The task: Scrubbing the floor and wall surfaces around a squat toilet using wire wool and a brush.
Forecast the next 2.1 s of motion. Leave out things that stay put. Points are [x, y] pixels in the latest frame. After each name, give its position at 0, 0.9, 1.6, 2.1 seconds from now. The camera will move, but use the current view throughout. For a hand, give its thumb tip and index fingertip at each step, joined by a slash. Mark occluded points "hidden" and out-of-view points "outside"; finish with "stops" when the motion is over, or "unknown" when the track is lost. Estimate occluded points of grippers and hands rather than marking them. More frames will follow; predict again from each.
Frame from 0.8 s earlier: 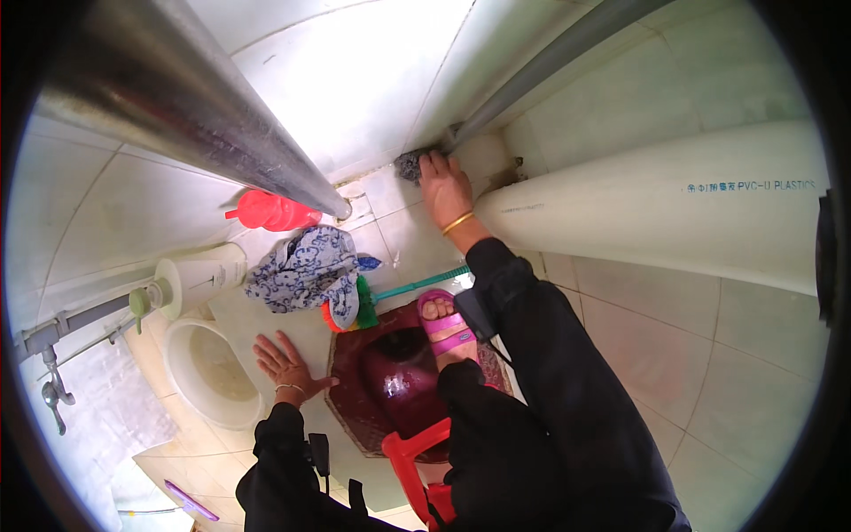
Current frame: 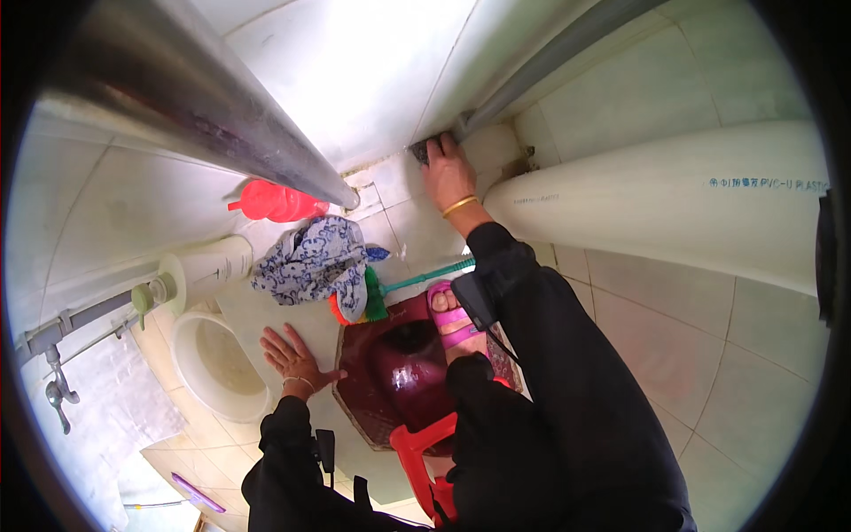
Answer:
right hand: [421, 161]/[427, 143] [438, 160]/[438, 153] [470, 152]/[482, 136] [492, 120]/[491, 113]

